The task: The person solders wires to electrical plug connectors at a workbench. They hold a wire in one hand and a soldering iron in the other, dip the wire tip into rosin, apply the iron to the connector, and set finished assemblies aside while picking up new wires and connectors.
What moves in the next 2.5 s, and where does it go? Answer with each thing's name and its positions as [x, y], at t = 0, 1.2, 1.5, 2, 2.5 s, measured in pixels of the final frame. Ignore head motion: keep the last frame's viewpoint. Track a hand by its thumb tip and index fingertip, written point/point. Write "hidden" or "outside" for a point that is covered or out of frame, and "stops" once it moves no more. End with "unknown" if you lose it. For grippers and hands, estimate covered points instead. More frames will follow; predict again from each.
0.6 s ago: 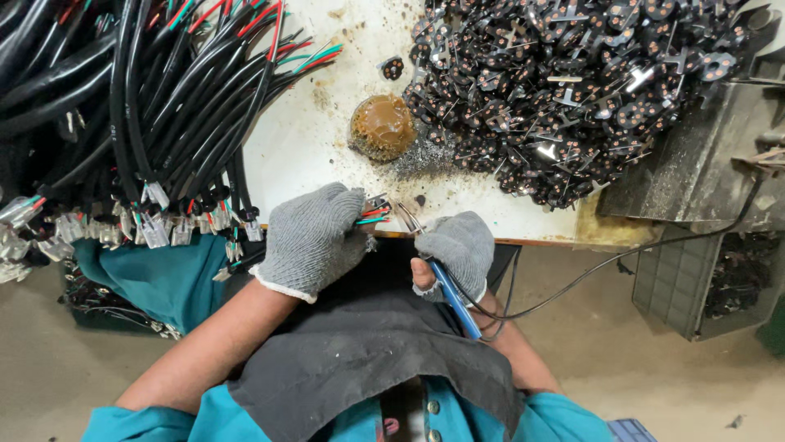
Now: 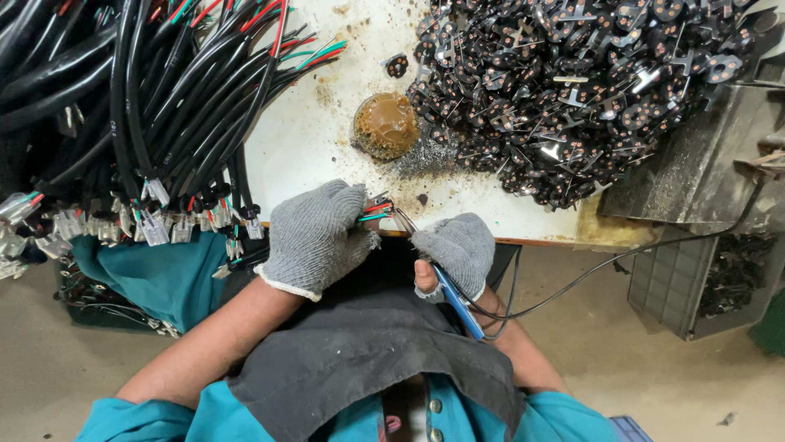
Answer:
right hand: [415, 259]/[416, 239] [405, 259]/[403, 253] [412, 262]/[410, 243] [400, 252]/[408, 270] [409, 258]/[406, 248]

